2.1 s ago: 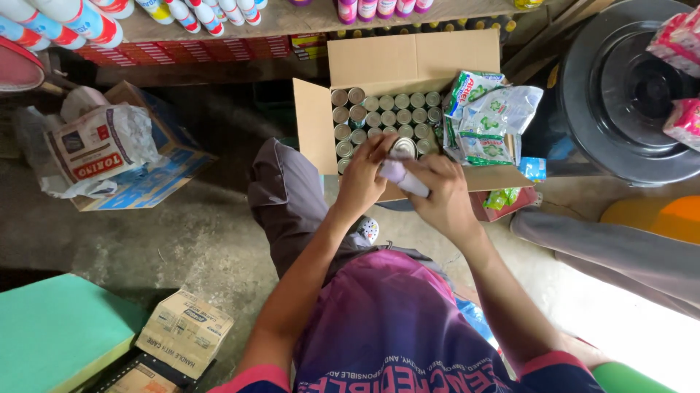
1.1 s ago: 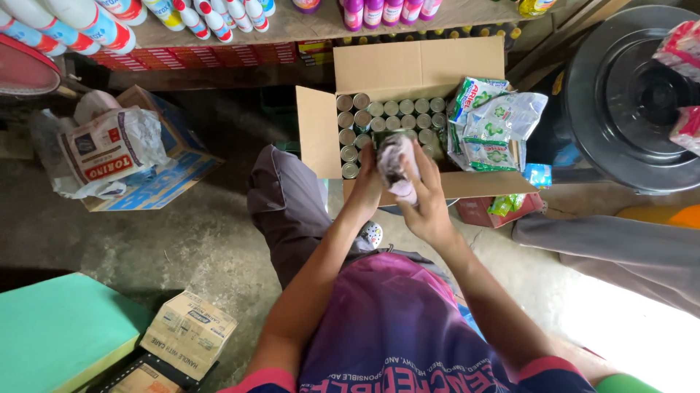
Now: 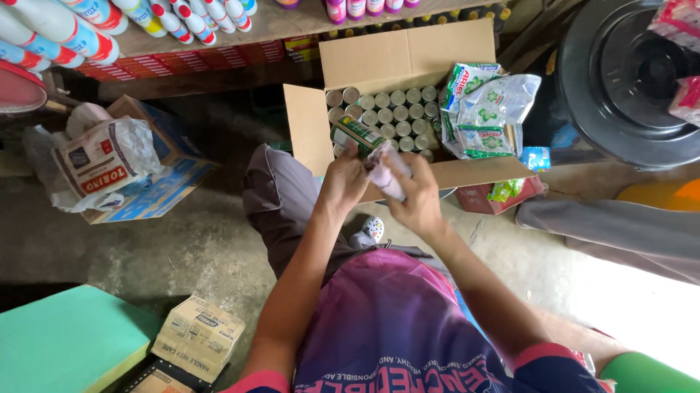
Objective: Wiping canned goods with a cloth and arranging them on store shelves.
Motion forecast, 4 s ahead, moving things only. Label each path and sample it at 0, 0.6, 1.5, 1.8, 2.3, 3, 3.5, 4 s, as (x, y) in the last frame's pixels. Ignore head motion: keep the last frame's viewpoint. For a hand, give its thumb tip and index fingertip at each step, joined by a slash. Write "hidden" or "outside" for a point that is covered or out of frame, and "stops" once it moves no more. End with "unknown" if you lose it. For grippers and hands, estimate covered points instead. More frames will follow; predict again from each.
pale lilac cloth: (386, 172) (389, 179) (412, 142) (410, 174) (395, 187) (357, 148) (329, 140) (269, 90)
green KIM can: (359, 138) (365, 138) (382, 159) (382, 161) (372, 157) (375, 154) (346, 147) (284, 84)
left hand: (351, 142)/(367, 137) (349, 142)/(368, 136) (379, 162)/(378, 135) (385, 168)/(376, 132) (392, 161)/(356, 141) (374, 176)/(354, 159) (356, 168)/(323, 149) (314, 111)/(301, 79)
right hand: (384, 188)/(386, 157) (386, 192)/(388, 164) (409, 152)/(395, 155) (422, 157)/(397, 163) (394, 174)/(401, 146) (375, 161)/(379, 137) (342, 158)/(348, 121) (281, 92)/(274, 48)

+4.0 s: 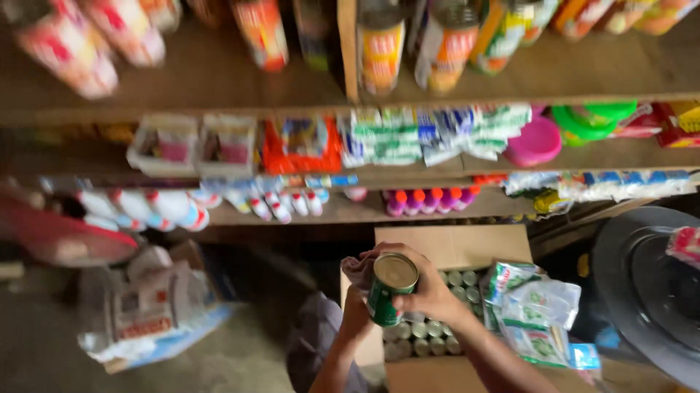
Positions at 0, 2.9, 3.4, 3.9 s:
pale lilac cloth: (357, 270) hidden hidden (457, 138)
green KIM can: (390, 288) outside outside outside

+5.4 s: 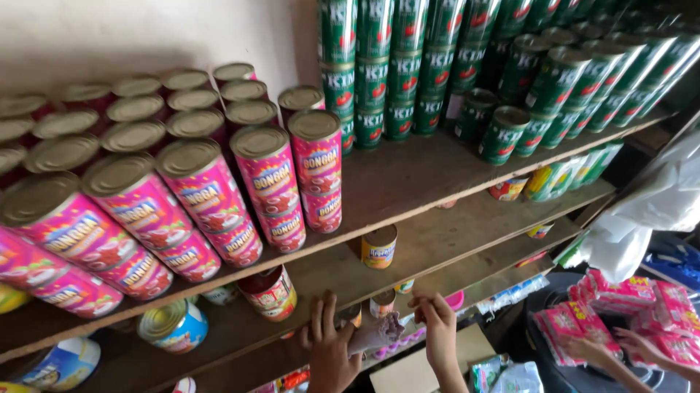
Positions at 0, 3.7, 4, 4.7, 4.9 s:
pale lilac cloth: (375, 331) hidden outside outside outside

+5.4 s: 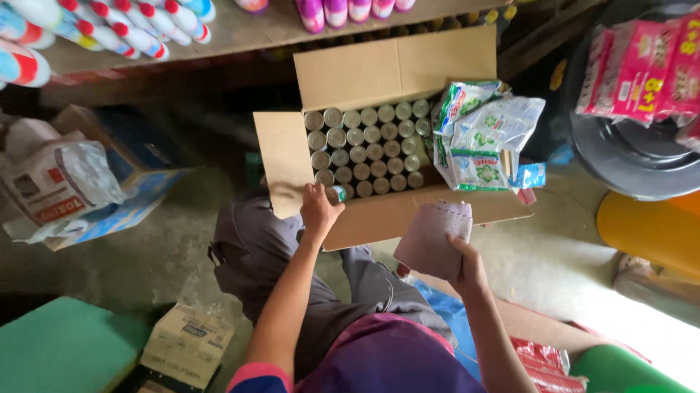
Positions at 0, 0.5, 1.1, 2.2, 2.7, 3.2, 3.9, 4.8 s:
pale lilac cloth: (434, 239) (420, 197) (402, 208) (402, 192) (380, 224) (385, 186) (386, 232) (404, 174)
green KIM can: (336, 194) (391, 230) (381, 230) (371, 220) (369, 219) (366, 208) (365, 203) (387, 219)
left hand: (341, 204)/(322, 189) (372, 224)/(374, 180) (360, 212)/(380, 187) (349, 201)/(374, 192) (350, 195)/(374, 180) (354, 187)/(355, 182) (352, 184)/(374, 176) (390, 236)/(383, 193)
right hand: (453, 237)/(438, 231) (417, 221)/(413, 199) (385, 246)/(414, 191) (390, 237)/(394, 212) (379, 267)/(400, 215) (385, 231)/(389, 206) (381, 270)/(397, 229) (423, 184)/(396, 170)

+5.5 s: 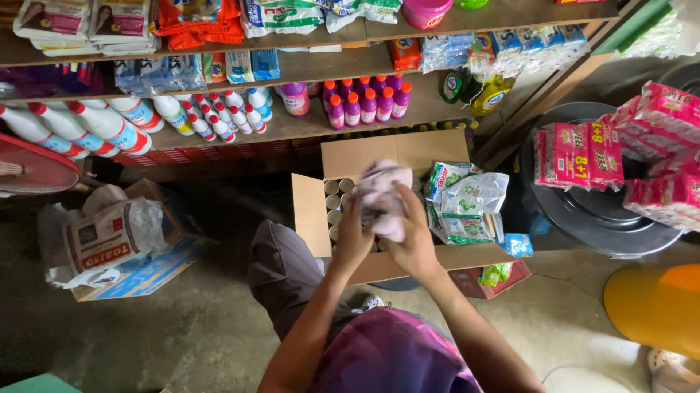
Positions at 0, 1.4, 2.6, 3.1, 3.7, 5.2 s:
pale lilac cloth: (385, 196) (405, 197) (391, 202) (402, 211) (401, 214) hidden
green KIM can: (370, 213) (376, 200) (362, 207) (377, 213) (371, 217) outside
left hand: (370, 220)/(362, 192) (381, 207)/(382, 206) (370, 213)/(369, 204) (372, 213)/(373, 198) (352, 211)/(368, 207) unknown
right hand: (378, 231)/(378, 215) (401, 207)/(395, 206) (389, 215)/(385, 214) (400, 208)/(388, 207) (397, 214)/(425, 185) outside

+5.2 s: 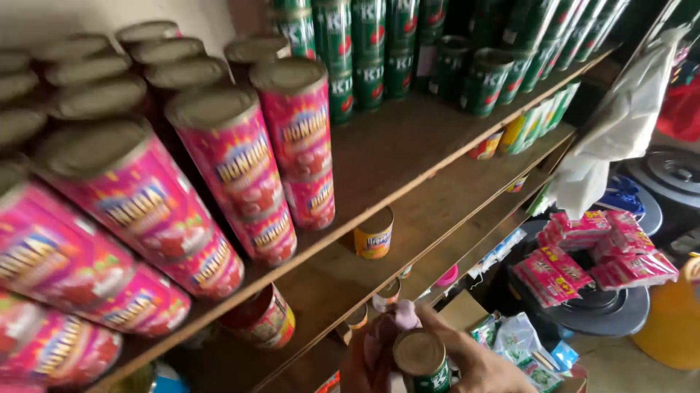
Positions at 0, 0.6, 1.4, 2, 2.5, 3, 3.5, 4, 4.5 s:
pale lilac cloth: hidden (400, 313) (398, 312) (398, 314) (395, 314) (426, 354) (449, 384) outside outside
green KIM can: (423, 364) (456, 122) (422, 87) (423, 86) (423, 87) (405, 78) hidden hidden hidden
right hand: outside/(398, 369) (439, 147)/(448, 113) (414, 107)/(438, 79) (416, 107)/(437, 78) (414, 110)/(441, 87) (440, 313)/(427, 313) (481, 367)/(469, 358) (534, 392)/(522, 381) outside

